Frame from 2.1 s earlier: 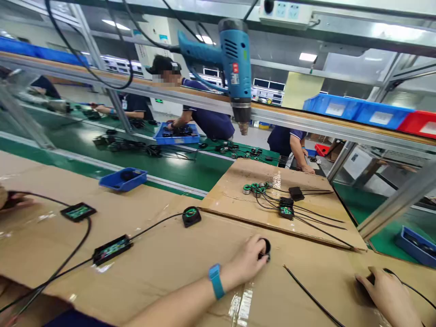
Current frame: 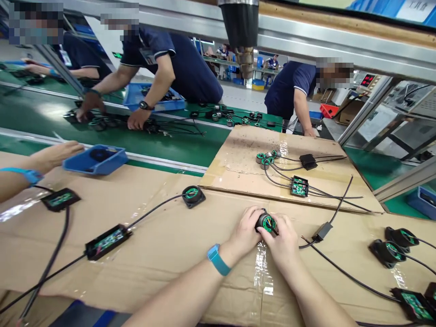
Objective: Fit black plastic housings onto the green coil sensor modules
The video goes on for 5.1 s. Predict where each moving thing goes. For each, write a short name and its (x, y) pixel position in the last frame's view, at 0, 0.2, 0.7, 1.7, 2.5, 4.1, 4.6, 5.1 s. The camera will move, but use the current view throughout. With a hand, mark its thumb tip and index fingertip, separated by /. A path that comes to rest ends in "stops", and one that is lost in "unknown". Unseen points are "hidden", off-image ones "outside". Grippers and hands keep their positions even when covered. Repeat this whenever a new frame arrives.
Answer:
green coil sensor module with cable: (268, 223) (271, 223) (265, 220) (260, 217) (266, 221) hidden hidden hidden
left hand: (260, 226)/(267, 215) (261, 225)/(267, 215) (267, 227)/(266, 215) (233, 201)/(245, 196) (230, 193)/(241, 197) (252, 200)/(250, 208) unknown

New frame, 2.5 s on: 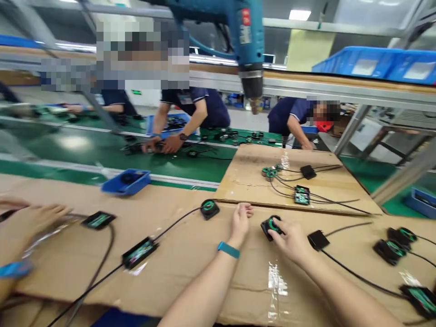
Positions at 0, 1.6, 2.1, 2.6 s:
left hand: (243, 202)/(250, 206) (261, 208)/(259, 216) outside unknown

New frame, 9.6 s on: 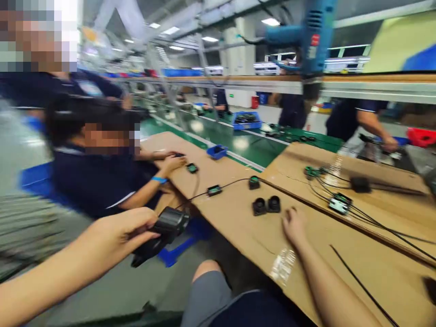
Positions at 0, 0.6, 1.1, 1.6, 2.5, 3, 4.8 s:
black plastic housing: (146, 248) (234, 198) (225, 196) (279, 222) (275, 222) (273, 223) outside
black plastic housing: (172, 223) (247, 198) stops
green coil sensor module with cable: hidden (311, 173) hidden hidden (293, 228) (282, 230) outside
left hand: (150, 226)/(146, 227) (238, 201)/(234, 191) (235, 206)/(229, 196) (285, 234)/(283, 218) (283, 235)/(282, 218) (275, 233)/(279, 220) (281, 215)/(279, 205)
right hand: (285, 217)/(286, 213) (305, 172)/(310, 171) unknown

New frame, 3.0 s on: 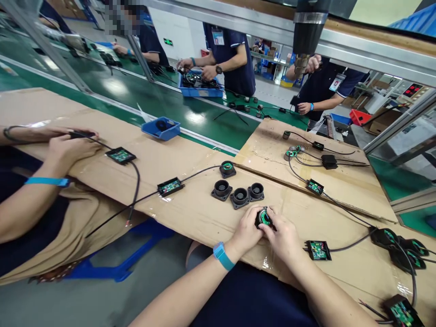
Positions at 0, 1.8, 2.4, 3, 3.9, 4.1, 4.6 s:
black plastic housing: (263, 219) (410, 234) (367, 235) stops
black plastic housing: (255, 192) (259, 196) (266, 201) (266, 202) (263, 210) stops
green coil sensor module with cable: (266, 217) (427, 234) (393, 232) (375, 230) stops
green coil sensor module with cable: hidden hidden hidden (291, 158) (283, 213) (281, 211) (270, 211)
left hand: (260, 224)/(264, 210) (264, 204)/(261, 192) (267, 207)/(265, 196) (271, 207)/(267, 193) (266, 217)/(263, 201) (266, 216)/(264, 202) (261, 216)/(265, 203)
right hand: (263, 224)/(266, 209) (406, 236)/(413, 227) (354, 205)/(361, 209) (288, 162)/(289, 156) (279, 218)/(280, 203) (276, 216)/(280, 202) (267, 216)/(269, 203)

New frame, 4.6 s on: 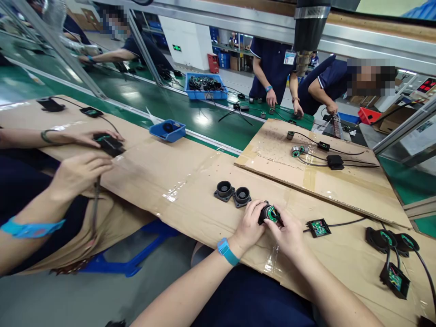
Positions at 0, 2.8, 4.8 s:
black plastic housing: (267, 214) (286, 215) hidden
green coil sensor module with cable: (272, 213) (287, 211) hidden
left hand: (264, 218)/(267, 205) (281, 231)/(278, 209) unknown
right hand: (268, 218)/(271, 204) (299, 243)/(309, 217) unknown

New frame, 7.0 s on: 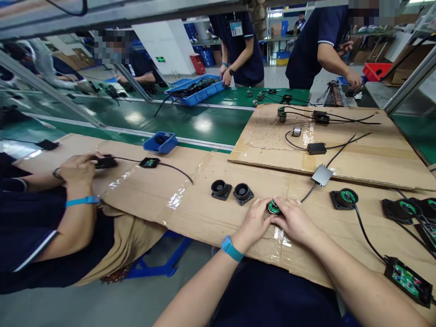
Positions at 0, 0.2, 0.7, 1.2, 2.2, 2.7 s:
left hand: (273, 214)/(274, 199) (272, 216)/(270, 200) (273, 214)/(276, 206) (249, 199)/(236, 183) (249, 198)/(241, 186) (251, 200)/(243, 187)
right hand: (273, 216)/(272, 199) (278, 213)/(276, 202) (280, 212)/(280, 214) (267, 210)/(273, 197) (268, 210)/(272, 200) (268, 210)/(270, 196)

